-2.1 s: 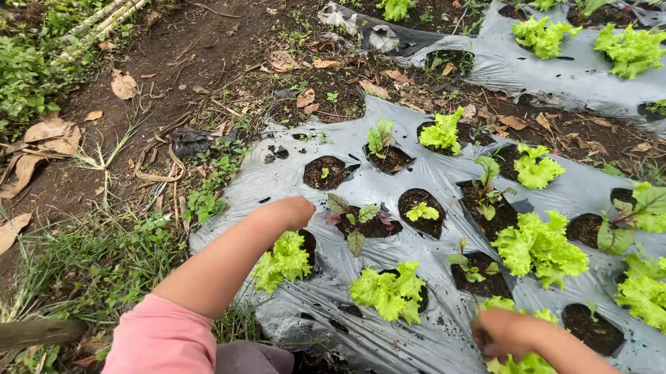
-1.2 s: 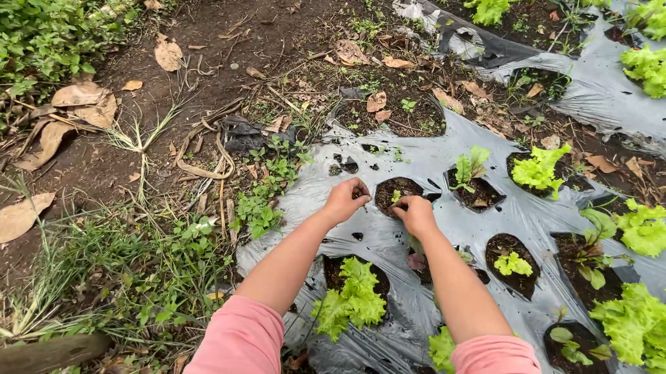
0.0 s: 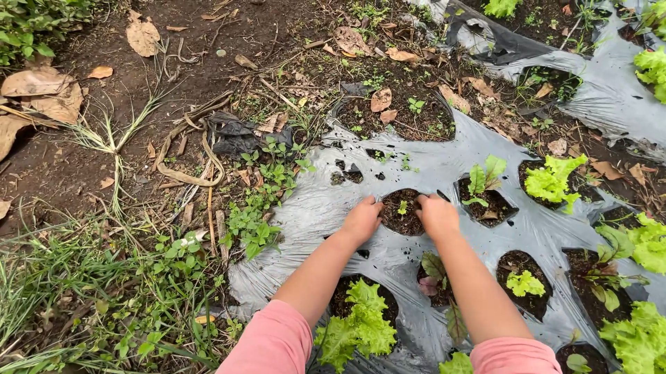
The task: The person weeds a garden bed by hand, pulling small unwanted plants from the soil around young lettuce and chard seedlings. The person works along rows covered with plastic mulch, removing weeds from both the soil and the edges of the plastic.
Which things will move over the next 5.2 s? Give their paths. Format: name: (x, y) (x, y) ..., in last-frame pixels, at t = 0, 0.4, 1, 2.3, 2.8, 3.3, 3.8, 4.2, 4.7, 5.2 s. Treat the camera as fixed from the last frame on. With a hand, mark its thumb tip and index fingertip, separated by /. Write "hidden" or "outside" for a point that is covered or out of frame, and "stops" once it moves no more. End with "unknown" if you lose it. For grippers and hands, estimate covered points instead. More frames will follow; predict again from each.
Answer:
small bunch of weed sprigs with soil: (406, 163) (406, 163) (414, 157) (372, 148) (421, 160) (398, 159) (336, 175) (340, 172) (355, 176) hidden
right hand: (420, 213)/(419, 202) (424, 199)/(422, 194) (411, 158)/(412, 156) (375, 152)/(378, 151) (418, 164)/(420, 155) (391, 161)/(392, 157) (341, 181)/(333, 173) (343, 173)/(341, 167) (360, 182)/(356, 174) (364, 182)/(363, 175)

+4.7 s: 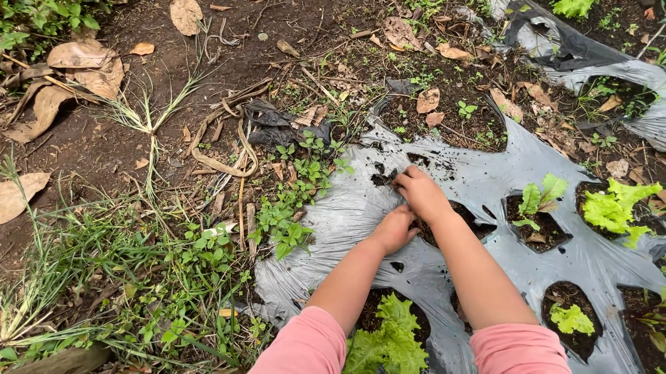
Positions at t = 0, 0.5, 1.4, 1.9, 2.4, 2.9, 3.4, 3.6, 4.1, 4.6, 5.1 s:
small bunch of weed sprigs with soil: (396, 184) hidden hidden hidden hidden hidden hidden hidden (546, 238) (572, 304) (539, 320)
left hand: (418, 230)/(416, 221) (419, 230)/(416, 219) (418, 233)/(417, 225) (417, 230)/(415, 225) (415, 229)/(414, 224) (414, 231)/(415, 225) (415, 231)/(414, 225) (416, 231)/(414, 225) (427, 238)/(429, 227) (439, 238)/(457, 235) (394, 281)/(405, 260)
right hand: (401, 191)/(397, 182) (404, 190)/(403, 182) (456, 226)/(454, 215) (464, 234)/(459, 226) (555, 242)/(554, 241) (533, 236)/(537, 221) (548, 229)/(540, 226) (534, 239)/(524, 233) (538, 239)/(541, 231) (571, 304)/(582, 300) (533, 320)/(537, 310)

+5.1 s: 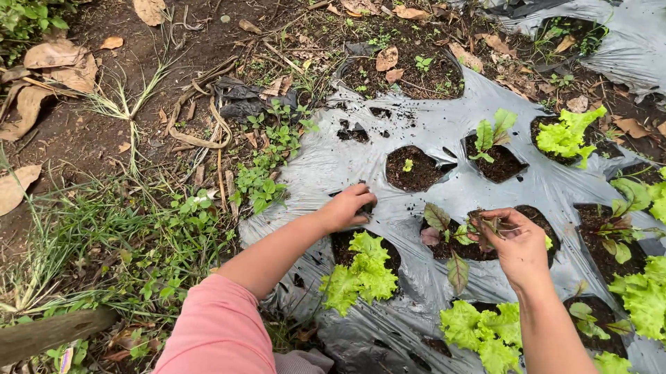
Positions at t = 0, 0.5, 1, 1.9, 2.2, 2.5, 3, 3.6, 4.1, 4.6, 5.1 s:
small bunch of weed sprigs with soil: (485, 224) (357, 228) hidden hidden hidden hidden hidden hidden hidden hidden hidden
left hand: (367, 222)/(375, 202) (332, 241)/(337, 236) (357, 258)/(358, 261) (451, 260)/(458, 240) (455, 258)/(459, 246) (466, 264)/(470, 247) (508, 262)/(511, 258) (511, 257)/(508, 259) (513, 258)/(512, 259) (499, 263)/(500, 262) (503, 260)/(504, 258)
right hand: (480, 225)/(483, 216) (369, 243)/(357, 235) (387, 265)/(383, 261) (490, 262)/(489, 244) (488, 251)/(491, 237) (485, 260)/(483, 253) (575, 260)/(569, 249) (511, 176)/(507, 167) (509, 158)/(505, 153) (570, 160)/(567, 154) (531, 150)/(533, 137)

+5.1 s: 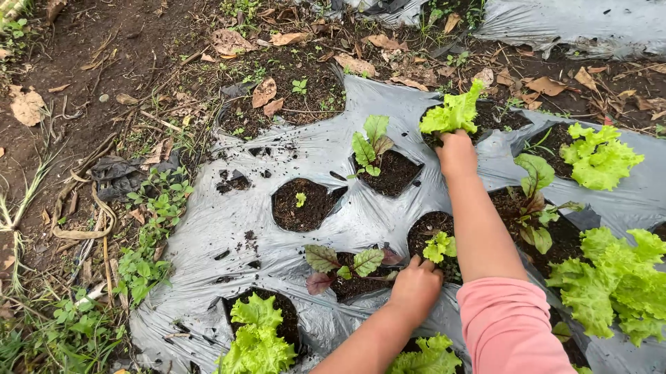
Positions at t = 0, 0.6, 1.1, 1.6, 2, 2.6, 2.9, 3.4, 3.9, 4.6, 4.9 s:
small bunch of weed sprigs with soil: hidden (482, 171) hidden hidden hidden hidden hidden hidden (458, 266) (435, 269) (423, 270)
left hand: (431, 283)/(433, 280) (434, 279)/(435, 278) (429, 273)/(432, 266) (436, 261)/(429, 251) (429, 256)/(427, 256) (418, 274)/(416, 262) (416, 265)/(413, 256) (402, 272)/(398, 260) (403, 273)/(400, 262) (403, 270)/(409, 260) (401, 268)/(403, 261)
right hand: (437, 150)/(435, 135) (486, 174)/(486, 166) (451, 281)/(451, 258) (459, 272)/(455, 260) (456, 278)/(454, 267) (451, 267)/(447, 265) (445, 270)/(440, 258) (454, 275)/(447, 268) (450, 273)/(451, 260) (433, 274)/(430, 260) (440, 270)/(434, 260)

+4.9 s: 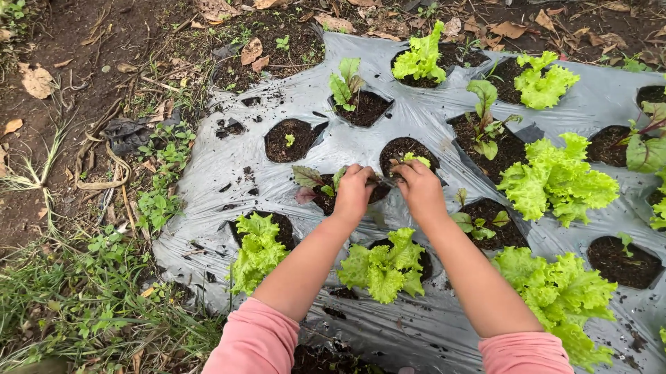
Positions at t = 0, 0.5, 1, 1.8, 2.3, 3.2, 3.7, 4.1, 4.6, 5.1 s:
small bunch of weed sprigs with soil: (387, 181) (339, 220) (332, 220) (321, 219) (161, 318) hidden hidden hidden hidden hidden
left hand: (370, 185)/(371, 177) (338, 224)/(339, 217) (344, 213)/(335, 203) (318, 225)/(317, 225) (171, 352)/(171, 327) (209, 202)/(205, 189) (230, 205)/(229, 198) (225, 203)/(218, 189) (224, 194)/(224, 191) (216, 193)/(221, 194)
right hand: (399, 176)/(393, 168) (368, 201)/(365, 193) (354, 204)/(350, 199) (316, 227)/(316, 217) (167, 336)/(148, 314) (248, 180)/(252, 163) (232, 196)/(230, 194) (230, 193)/(230, 188) (224, 187)/(223, 186) (227, 185)/(227, 186)

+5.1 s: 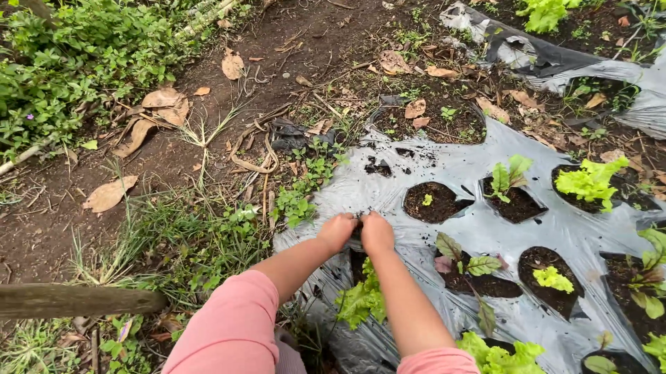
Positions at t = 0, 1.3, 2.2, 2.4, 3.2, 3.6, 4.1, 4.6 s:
bunch of broad-leaved green weeds: (295, 206) (321, 203) (340, 194) (319, 190) (326, 182) (348, 175) (355, 173) (351, 183)
left hand: (350, 226)/(353, 229) (296, 218)/(298, 208) (302, 198)/(305, 193) (298, 199)/(301, 193) (298, 195)/(299, 192) (306, 183)/(307, 179) (325, 177)/(326, 168) (311, 173)/(306, 173)
right hand: (366, 225)/(362, 225) (319, 209)/(324, 209) (336, 202)/(340, 199) (318, 202)/(326, 196) (324, 193)/(330, 185) (338, 185)/(344, 188) (348, 178)/(355, 173) (340, 191)/(344, 188)

